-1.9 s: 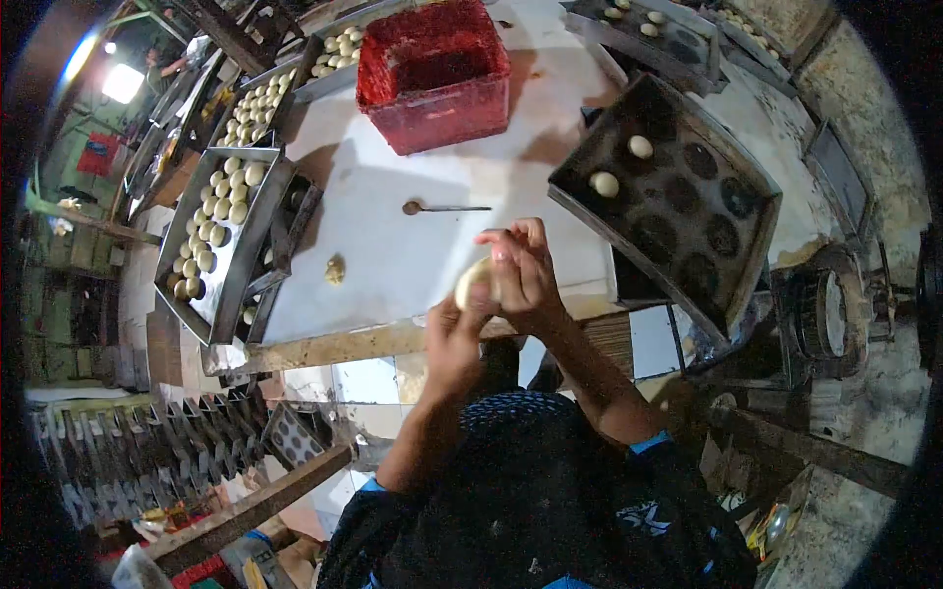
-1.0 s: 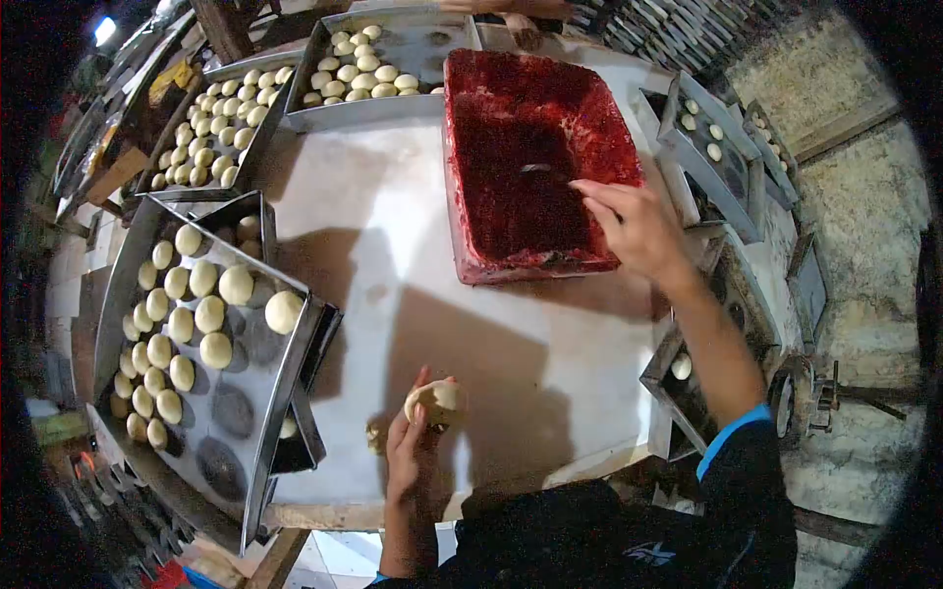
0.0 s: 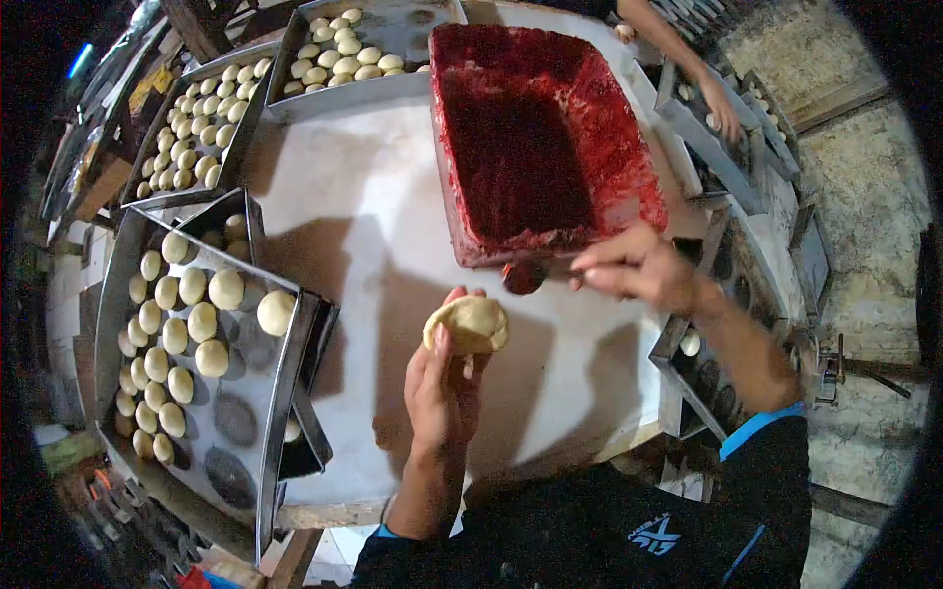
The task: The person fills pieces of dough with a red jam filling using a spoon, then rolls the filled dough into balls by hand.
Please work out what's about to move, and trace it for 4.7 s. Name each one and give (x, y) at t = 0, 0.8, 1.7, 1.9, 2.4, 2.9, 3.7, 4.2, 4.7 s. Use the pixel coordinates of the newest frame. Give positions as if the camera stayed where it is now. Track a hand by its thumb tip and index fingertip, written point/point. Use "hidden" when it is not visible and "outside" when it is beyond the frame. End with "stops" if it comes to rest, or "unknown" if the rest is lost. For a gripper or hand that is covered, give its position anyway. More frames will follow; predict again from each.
metal spoon: (557, 274) (535, 364) (533, 356) stops
pale dough ball: (467, 325) (458, 392) (622, 582) outside outside outside (691, 442) (713, 376) (713, 376)
left hand: (435, 328)/(456, 297) (456, 420)/(461, 386) outside/(651, 580) outside outside outside (707, 451)/(702, 434) (596, 493)/(589, 483) (220, 346)/(203, 347)
right hand: (589, 280)/(573, 277) (535, 398)/(531, 379) outside outside outside outside (737, 462)/(734, 448) (740, 400)/(751, 373) (613, 514)/(616, 504)

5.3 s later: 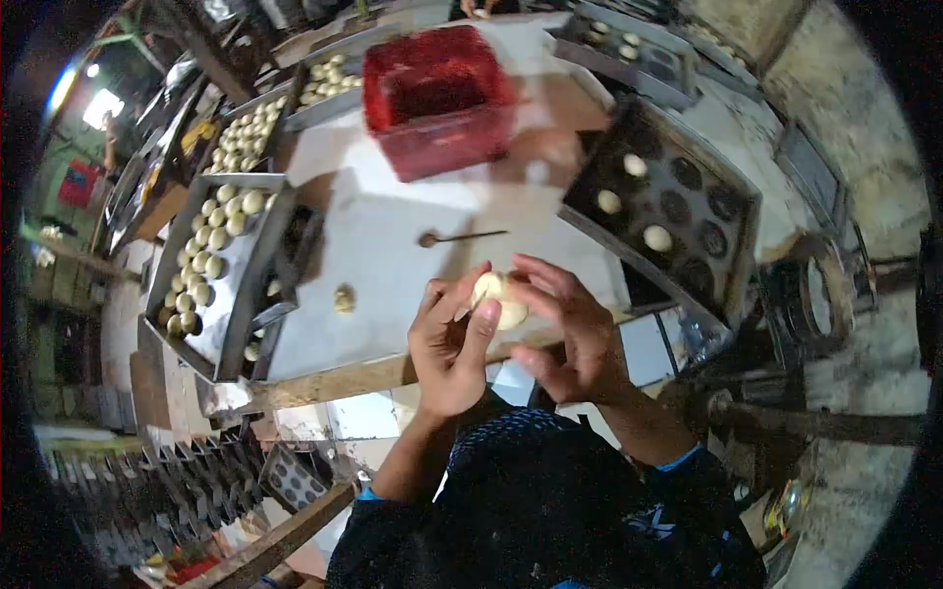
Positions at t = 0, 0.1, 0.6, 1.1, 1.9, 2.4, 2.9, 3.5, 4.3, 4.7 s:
metal spoon: (460, 237) (460, 237) (460, 237) (453, 241) (427, 127) (413, 113) (451, 224) (452, 236) stops
pale dough ball: (500, 300) (581, 325) (494, 300) (383, 255) (366, 235) (366, 171) (378, 233) (461, 275) (412, 494) (337, 494)
left hand: (512, 321)/(486, 270) (574, 343)/(553, 295) (497, 302)/(507, 296) (360, 250)/(375, 244) (350, 225)/(363, 227) (345, 165)/(363, 159) (361, 228)/(379, 223) (493, 299)/(438, 269) (435, 482)/(375, 465) (344, 520)/(328, 488)
right hand: (516, 348)/(515, 287) (596, 339)/(589, 294) (512, 271)/(509, 257) (469, 232)/(465, 227) (426, 123)/(427, 125) (421, 103)/(420, 109) (467, 228)/(452, 215) (478, 291)/(481, 277) (428, 509)/(405, 497) (363, 509)/(338, 497)

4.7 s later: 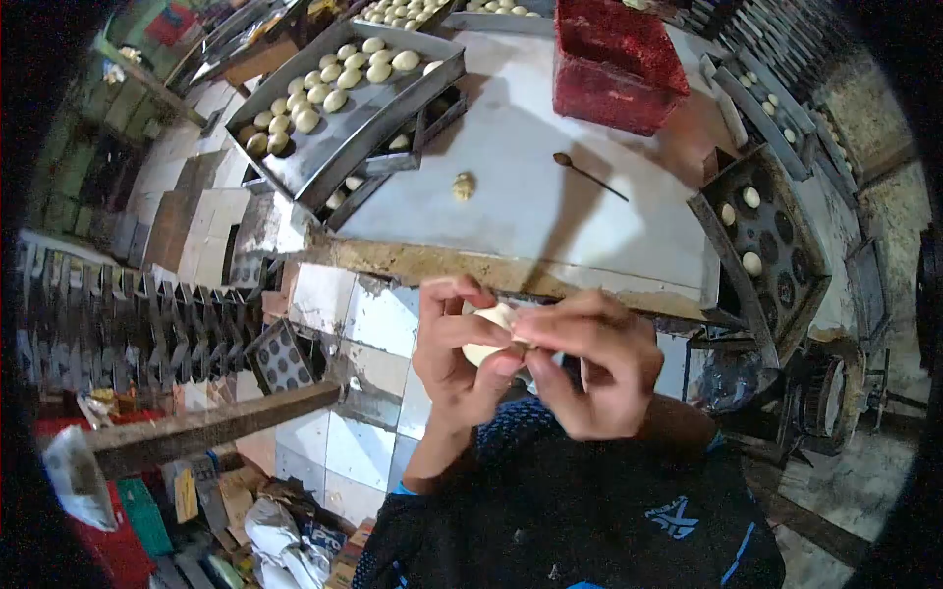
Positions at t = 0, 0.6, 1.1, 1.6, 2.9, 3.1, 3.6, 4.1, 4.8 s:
metal spoon: (588, 175) (588, 175) (588, 175) (588, 175) (588, 175) (588, 175) (600, 135) (609, 63) (592, 98)
pale dough ball: (492, 334) (710, 258) (772, 238) stops
pale dough ball: (433, 69) (433, 69) (433, 69) (433, 69) (693, 261) (638, 238) (515, 146) (505, 127) (546, 103)
left hand: (512, 363)/(497, 319) (735, 252)/(724, 255) (751, 248)/(749, 216) (416, 67)/(403, 71) (715, 256)/(715, 250) (630, 220)/(643, 229) (503, 102)/(520, 112) (493, 87)/(507, 103) (527, 66)/(542, 74)
right hand: (530, 360)/(527, 326) (789, 269)/(791, 248) (771, 248)/(778, 228) (775, 170)/(772, 156) (737, 237)/(714, 224) (670, 184)/(646, 178) (620, 138)/(618, 129) (616, 60)/(615, 63) (612, 91)/(600, 84)

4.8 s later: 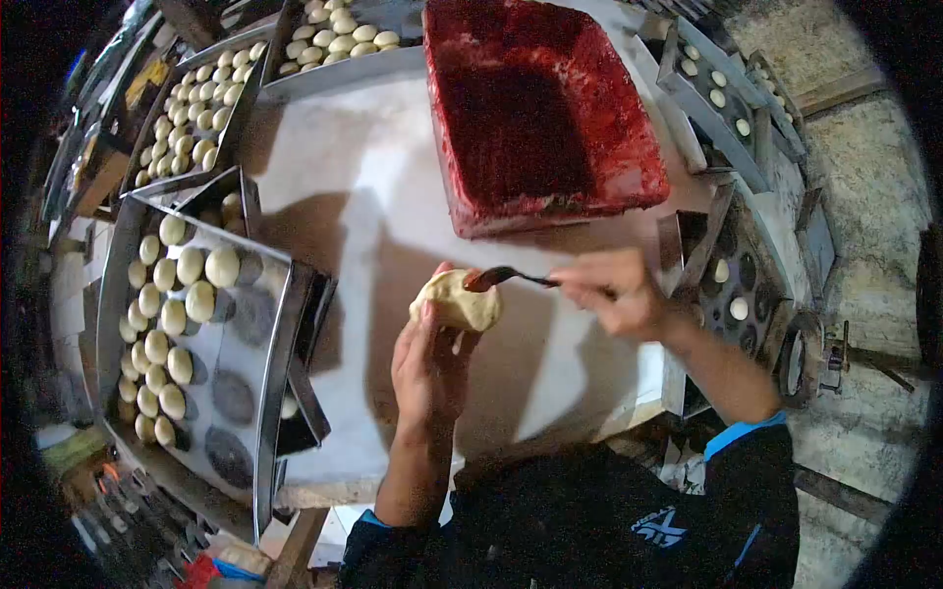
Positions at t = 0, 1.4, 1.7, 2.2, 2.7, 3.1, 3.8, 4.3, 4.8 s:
metal spoon: (530, 278) (522, 340) stops
pale dough ball: (458, 300) outside outside outside (668, 501) (752, 409) (755, 363) (754, 337) (754, 337)
pale dough ball: (180, 365) (180, 365) (180, 365) (180, 365) (180, 365) (180, 365) (180, 365) (168, 342) (588, 514)
left hand: (418, 305)/(443, 273) outside/(647, 583) outside outside (718, 480)/(700, 486) (740, 441)/(743, 418) (371, 493)/(367, 488) (166, 343)/(163, 341) (616, 548)/(616, 543)
right hand: (572, 291)/(550, 278) (671, 588)/(680, 578) outside outside (724, 504)/(723, 490) (764, 408)/(762, 400) (805, 523)/(784, 517) unknown

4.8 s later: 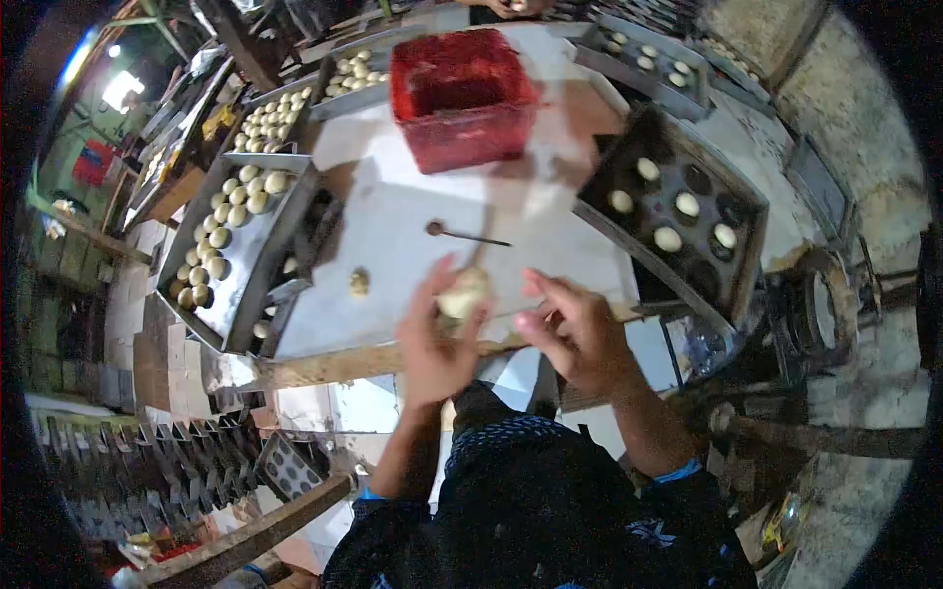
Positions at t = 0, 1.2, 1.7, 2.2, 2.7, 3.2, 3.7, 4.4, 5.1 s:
metal spoon: (466, 236) (456, 234) (449, 76) (460, 123) (438, 131) (449, 225) (471, 239) stops
pale dough ball: (464, 296) (413, 259) (381, 206) (376, 214) (380, 167) (395, 218) (439, 241) (491, 420) (289, 424)
left hand: (479, 312)/(450, 263) (385, 252)/(410, 249) (358, 192)/(382, 194) (355, 200)/(376, 204) (361, 160)/(380, 159) (377, 209)/(393, 207) (417, 242)/(427, 232) (490, 430)/(495, 382) (299, 429)/(273, 402)
right hand: (525, 331)/(532, 299) (459, 230)/(462, 224) (453, 83)/(449, 82) (454, 116)/(451, 122) (440, 113)/(436, 119) (472, 231)/(447, 209) (475, 231)/(470, 232) (527, 433)/(531, 423) (297, 424)/(291, 402)

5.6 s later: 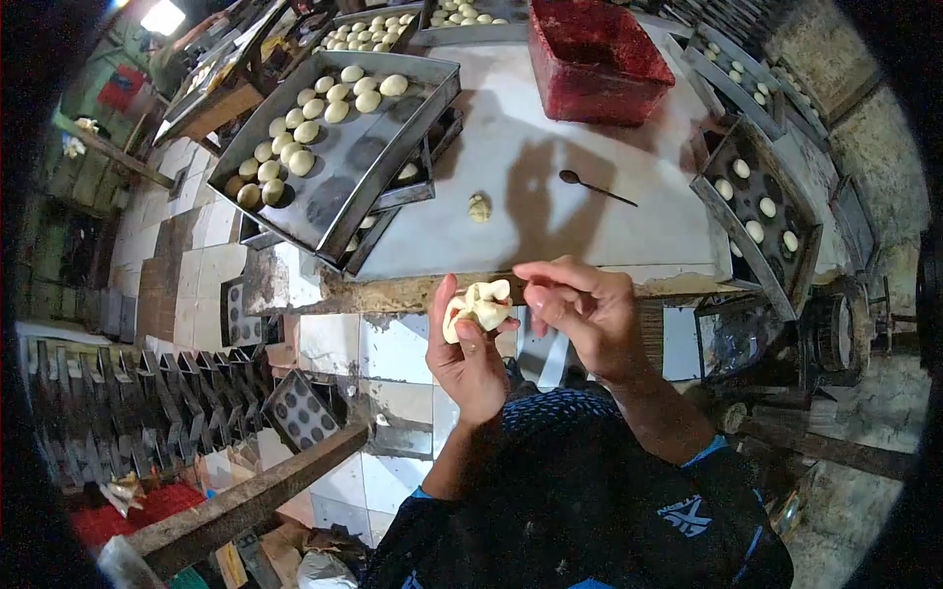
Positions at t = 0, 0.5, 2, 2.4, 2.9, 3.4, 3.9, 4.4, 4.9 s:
pale dough ball: (477, 309) (530, 321) (525, 333) (513, 297) (699, 236) (736, 255) (788, 289) (778, 256) (778, 256)
left hand: (457, 321)/(444, 276) (556, 328)/(511, 281) (480, 342)/(522, 307) (511, 294)/(521, 274) (740, 246)/(688, 190) (761, 260)/(749, 250) (795, 305)/(790, 299) (689, 219)/(681, 203) (305, 141)/(287, 145)
right hand: (533, 300)/(523, 284) (543, 362)/(546, 333) (560, 315)/(571, 296) (546, 322)/(543, 302) (721, 268)/(734, 241) (794, 251)/(795, 230) (806, 278)/(804, 267) (777, 271)/(779, 247) (712, 186)/(710, 167)

